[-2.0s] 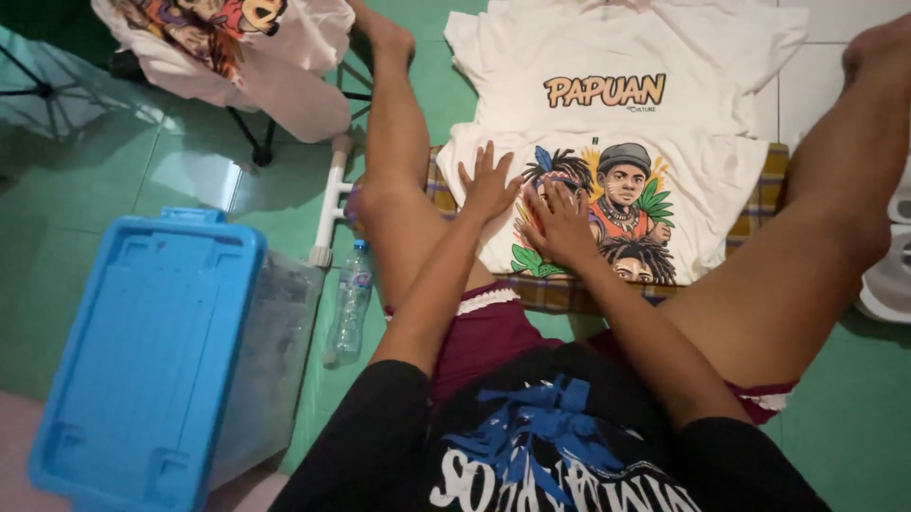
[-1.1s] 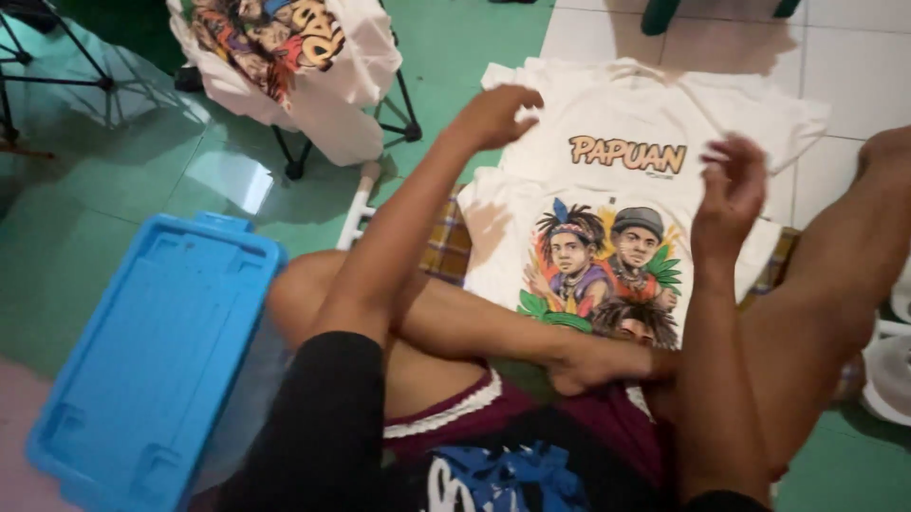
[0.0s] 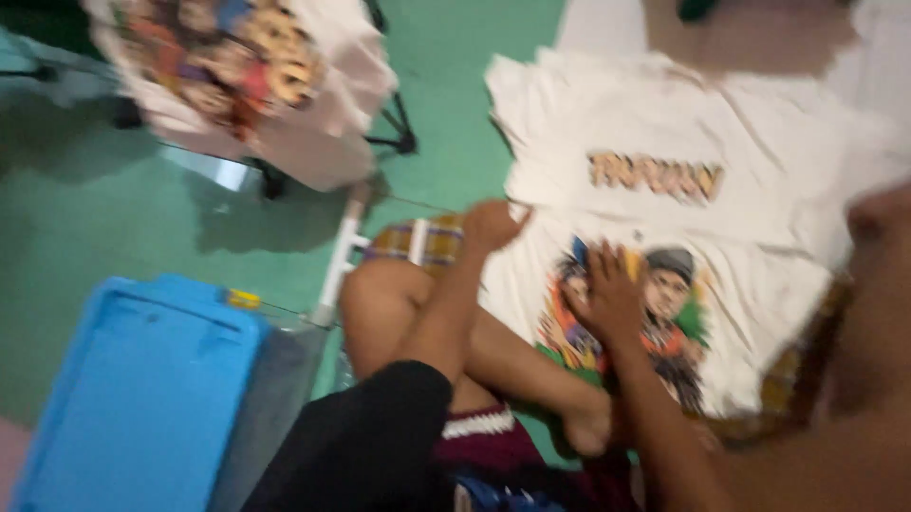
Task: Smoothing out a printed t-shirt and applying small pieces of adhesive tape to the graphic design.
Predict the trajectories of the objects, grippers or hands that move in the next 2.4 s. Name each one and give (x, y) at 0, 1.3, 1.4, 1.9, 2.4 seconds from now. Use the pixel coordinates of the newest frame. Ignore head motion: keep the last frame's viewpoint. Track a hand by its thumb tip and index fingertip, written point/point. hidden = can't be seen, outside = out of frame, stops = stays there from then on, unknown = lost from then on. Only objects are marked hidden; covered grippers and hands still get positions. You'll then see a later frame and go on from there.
left hand: (534, 211)/(507, 218) (563, 316)/(572, 257) (556, 328)/(569, 249) (553, 327)/(568, 242) (563, 310)/(569, 235)
right hand: (559, 292)/(589, 249) (576, 325)/(605, 277) (563, 334)/(582, 288) (561, 331)/(567, 289) (563, 331)/(574, 292)

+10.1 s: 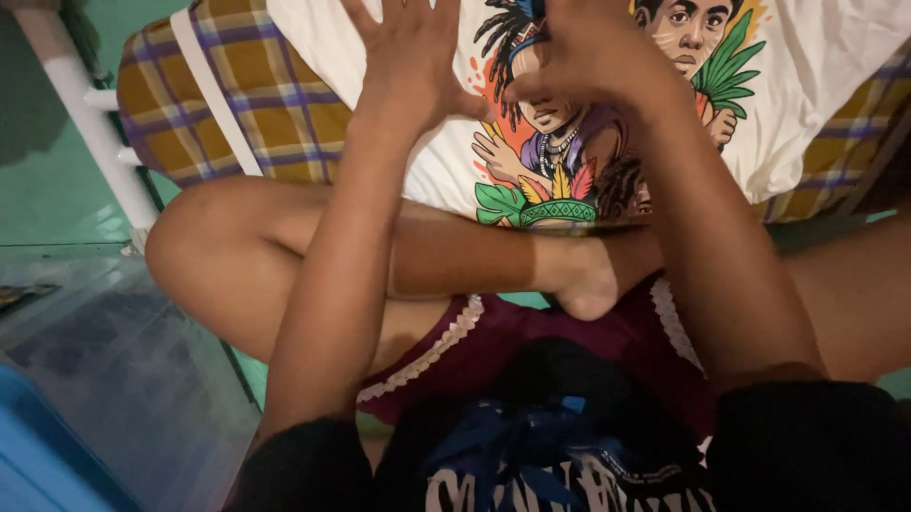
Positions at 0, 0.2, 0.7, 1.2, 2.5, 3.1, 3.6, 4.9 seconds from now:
roll of clear adhesive tape: hidden hidden outside outside (785, 285) (582, 175) (526, 182) (178, 69)
small piece of clear tape: hidden hidden hidden hidden outside hidden hidden (617, 42)
left hand: (490, 124)/outside (504, 125)/outside (527, 98)/outside (426, 18)/outside (756, 294)/(775, 211) (500, 167)/(523, 119) (449, 180)/(465, 155) (181, 47)/(132, 0)
right hand: (522, 92)/(551, 38) (522, 46)/outside (758, 141)/(834, 46) outside outside outside outside (627, 35)/(660, 15)

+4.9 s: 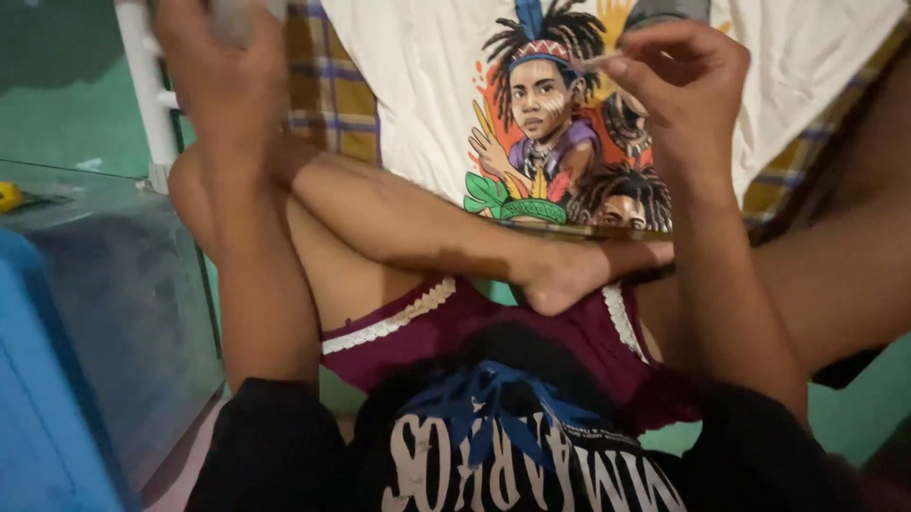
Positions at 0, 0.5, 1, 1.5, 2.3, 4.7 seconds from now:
roll of clear adhesive tape: (239, 17) (272, 52) stops
small piece of clear tape: (592, 63) (558, 55) (509, 116) hidden hidden (511, 132)
left hand: (245, 3)/outside (429, 62)/outside (502, 136)/(510, 20) (510, 109)/(509, 14) (501, 120)/(513, 12) unknown
right hand: (600, 58)/(625, 46) (566, 59)/(579, 21) (507, 127)/(486, 88) (519, 101)/(500, 67) (524, 98)/(529, 70) (519, 158)/(523, 152)

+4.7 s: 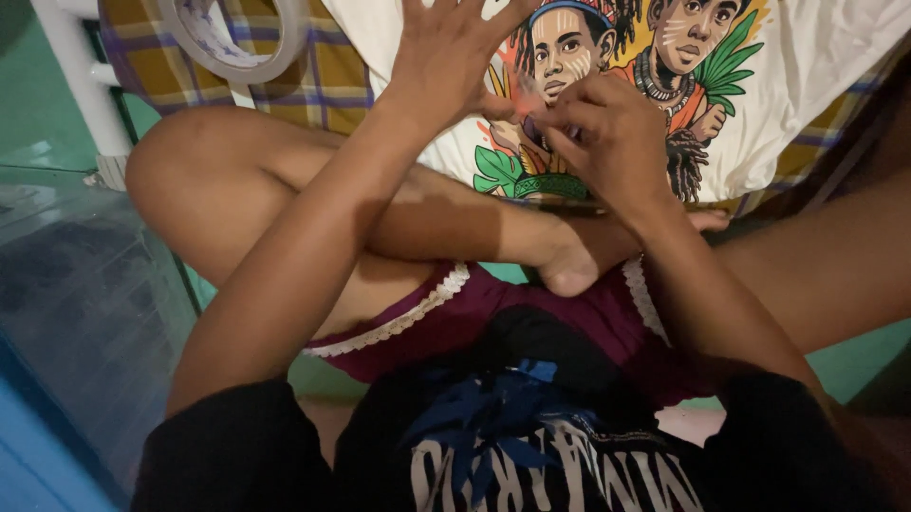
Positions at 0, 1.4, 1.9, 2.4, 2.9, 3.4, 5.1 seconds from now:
small piece of clear tape: (527, 97) (531, 68) hidden hidden hidden hidden (562, 78)
right hand: (536, 127)/(542, 121) (526, 67)/(543, 32) (534, 57)/(543, 24) (537, 36)/(544, 13) (537, 16)/outside (546, 51)/(549, 10) (577, 45)/(590, 23)

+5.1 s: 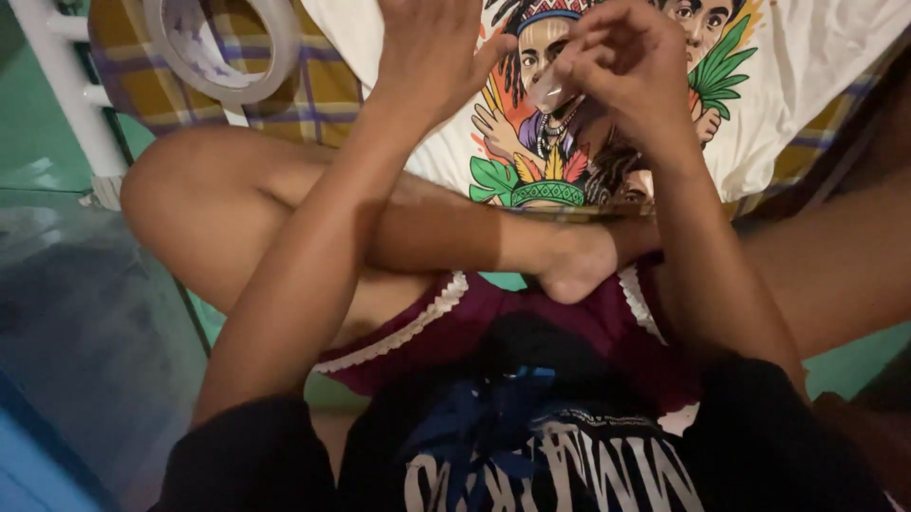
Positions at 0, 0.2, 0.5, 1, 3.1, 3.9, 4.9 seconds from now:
small piece of clear tape: (551, 90) (546, 78) (536, 72) (552, 18) (542, 92) hidden hidden
right hand: (565, 56)/(576, 35) (547, 68)/(566, 25) (536, 66)/(568, 9) (550, 42)/(559, 36) (543, 87)/(535, 77) (534, 58)/(515, 37) (528, 41)/(549, 29)

